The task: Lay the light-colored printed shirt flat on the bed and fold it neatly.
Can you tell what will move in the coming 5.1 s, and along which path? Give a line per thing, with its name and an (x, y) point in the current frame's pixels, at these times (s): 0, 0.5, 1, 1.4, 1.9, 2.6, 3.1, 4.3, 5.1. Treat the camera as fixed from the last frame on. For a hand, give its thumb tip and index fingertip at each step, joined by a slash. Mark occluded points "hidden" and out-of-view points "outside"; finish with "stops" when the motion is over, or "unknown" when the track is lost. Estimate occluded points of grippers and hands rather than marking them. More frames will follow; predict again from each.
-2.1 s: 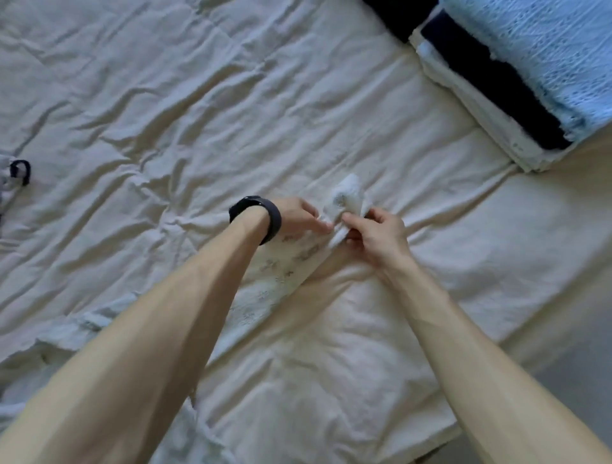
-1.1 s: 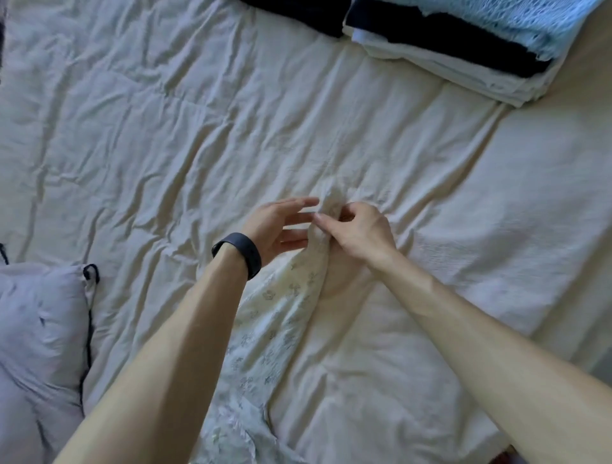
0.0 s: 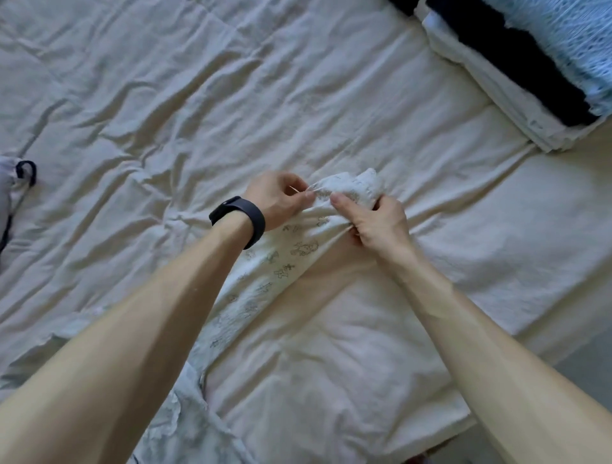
light-colored printed shirt: (177, 421) (174, 406) (172, 396) (183, 372) (188, 367) (194, 356) (180, 351) (112, 408) outside
left hand: (316, 191)/(311, 198) (282, 163)/(289, 162) (304, 170)/(300, 173) (339, 174)/(319, 192) (320, 139)/(314, 154) (346, 163)/(329, 164) (331, 163)/(323, 154) (248, 296)/(226, 268) outside/(101, 462)
right hand: (332, 191)/(341, 206) (338, 187)/(346, 199) (335, 182)/(337, 191) (332, 182)/(341, 200) (353, 186)/(367, 193) (346, 191)/(362, 214) (346, 185)/(357, 198) (256, 279)/(254, 242) outside/(134, 444)

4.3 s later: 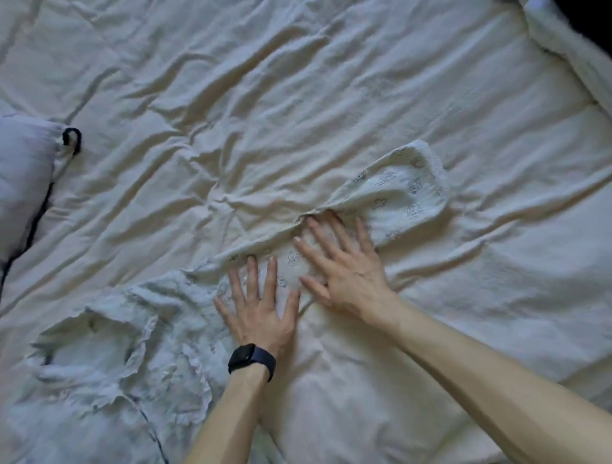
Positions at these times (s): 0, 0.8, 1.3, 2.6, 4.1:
light-colored printed shirt: (153, 392) outside outside outside outside
left hand: (293, 289)/(270, 258) outside/(131, 443) outside outside outside
right hand: (303, 273)/(303, 233) (180, 459)/(166, 429) outside outside outside

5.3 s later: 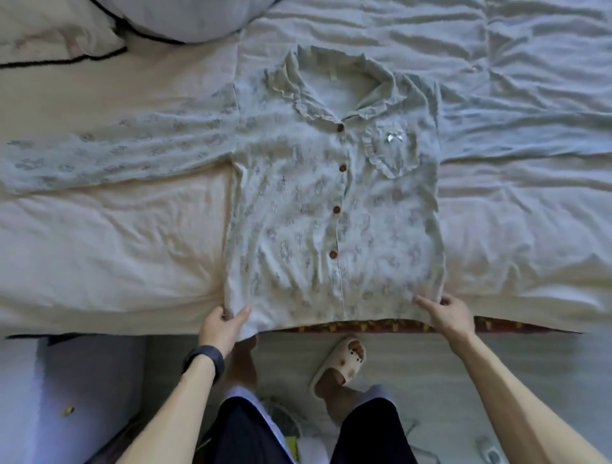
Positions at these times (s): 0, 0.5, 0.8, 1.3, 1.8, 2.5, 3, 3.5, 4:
light-colored printed shirt: (337, 191) (339, 195) (338, 191) (338, 191) (385, 155) (432, 123) (345, 192) (334, 208) (340, 193)
left hand: (249, 306)/(237, 310) (265, 294)/(241, 263) (335, 231)/(327, 197) (375, 204)/(356, 182) (546, 142)/(549, 124) outside (325, 154)/(320, 158) (299, 196)/(277, 184) (416, 85)/(397, 90)
right hand: (413, 293)/(426, 296) (429, 287)/(453, 282) (359, 225)/(372, 198) (465, 179)/(461, 177) outside/(611, 142) (607, 90)/(610, 75) (398, 244)/(394, 221) (414, 194)/(417, 194) (425, 150)/(419, 157)

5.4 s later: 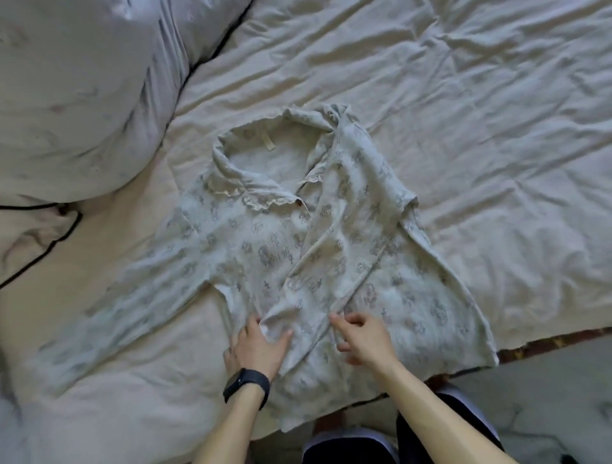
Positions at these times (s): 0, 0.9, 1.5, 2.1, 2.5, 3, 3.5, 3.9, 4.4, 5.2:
light-colored printed shirt: (320, 258) (313, 277) (316, 260) (316, 260) (316, 260) (259, 259) (273, 281) (335, 268) (328, 271) (333, 262)
left hand: (290, 324)/(261, 319) (301, 341)/(284, 305) (305, 314)/(287, 286) (309, 355)/(281, 318) (115, 377)/(82, 382) (58, 353)/(56, 360) (45, 356)/(24, 359) (234, 340)/(251, 337) (285, 307)/(279, 277) (217, 283)/(215, 270)
right hand: (330, 311)/(341, 324) (345, 265)/(354, 245) (361, 162)/(378, 132) (309, 251)/(313, 208) (162, 338)/(165, 302) (109, 322)/(106, 293) (33, 312)/(83, 310) (325, 353)/(315, 323) (405, 321)/(415, 316) (219, 217)/(243, 203)

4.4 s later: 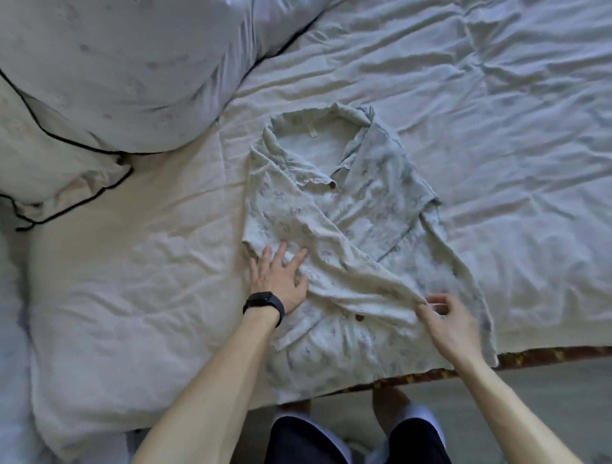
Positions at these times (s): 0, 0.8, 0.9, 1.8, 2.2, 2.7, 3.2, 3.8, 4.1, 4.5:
light-colored printed shirt: (344, 258) (352, 247) (349, 247) (344, 249) (343, 252) (345, 253) (345, 253) (340, 234) (338, 230) (333, 232)
left hand: (305, 273)/(303, 247) (245, 245)/(245, 234) (242, 249)/(244, 240) (246, 217)/(236, 205) (306, 232)/(286, 191) (326, 287)/(323, 250) (320, 295)/(309, 262) (356, 118)/(351, 126) (366, 121)/(361, 135) (327, 111)/(337, 124)
right hand: (416, 301)/(425, 299) (262, 181)/(283, 175) (261, 172)/(273, 178) (386, 248)/(405, 247) (421, 253)/(427, 252) (367, 279)/(382, 248) (390, 268)/(400, 238) (369, 102)/(385, 126) (384, 118)/(383, 126) (395, 110)/(395, 116)

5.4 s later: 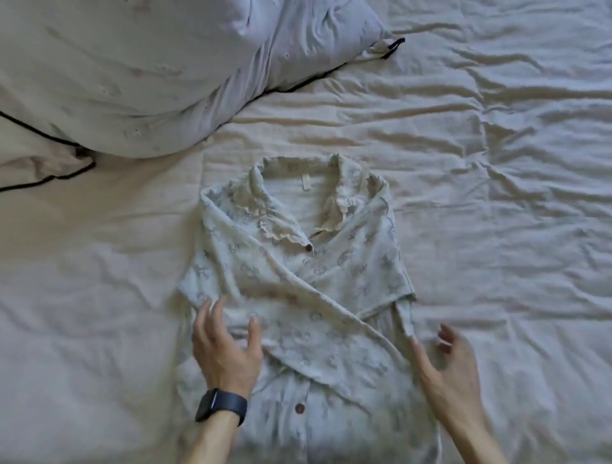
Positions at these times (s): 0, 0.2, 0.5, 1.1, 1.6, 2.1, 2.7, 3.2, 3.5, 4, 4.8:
light-colored printed shirt: (304, 325) (304, 325) (304, 321) (290, 428) outside outside (301, 304) (301, 296) (303, 296) (307, 287) (295, 292)
left hand: (256, 319)/(226, 301) (224, 413)/(172, 418) outside outside outside outside (198, 227)/(198, 223) (182, 217)/(180, 223) (198, 218)/(185, 222) (185, 344)/(180, 358) (267, 291)/(258, 257)
right hand: (408, 341)/(437, 332) (411, 461)/(432, 455) outside outside outside outside (400, 233)/(397, 232) (416, 204)/(419, 216) (413, 203)/(423, 214) (320, 334)/(335, 299) (325, 252)/(334, 220)

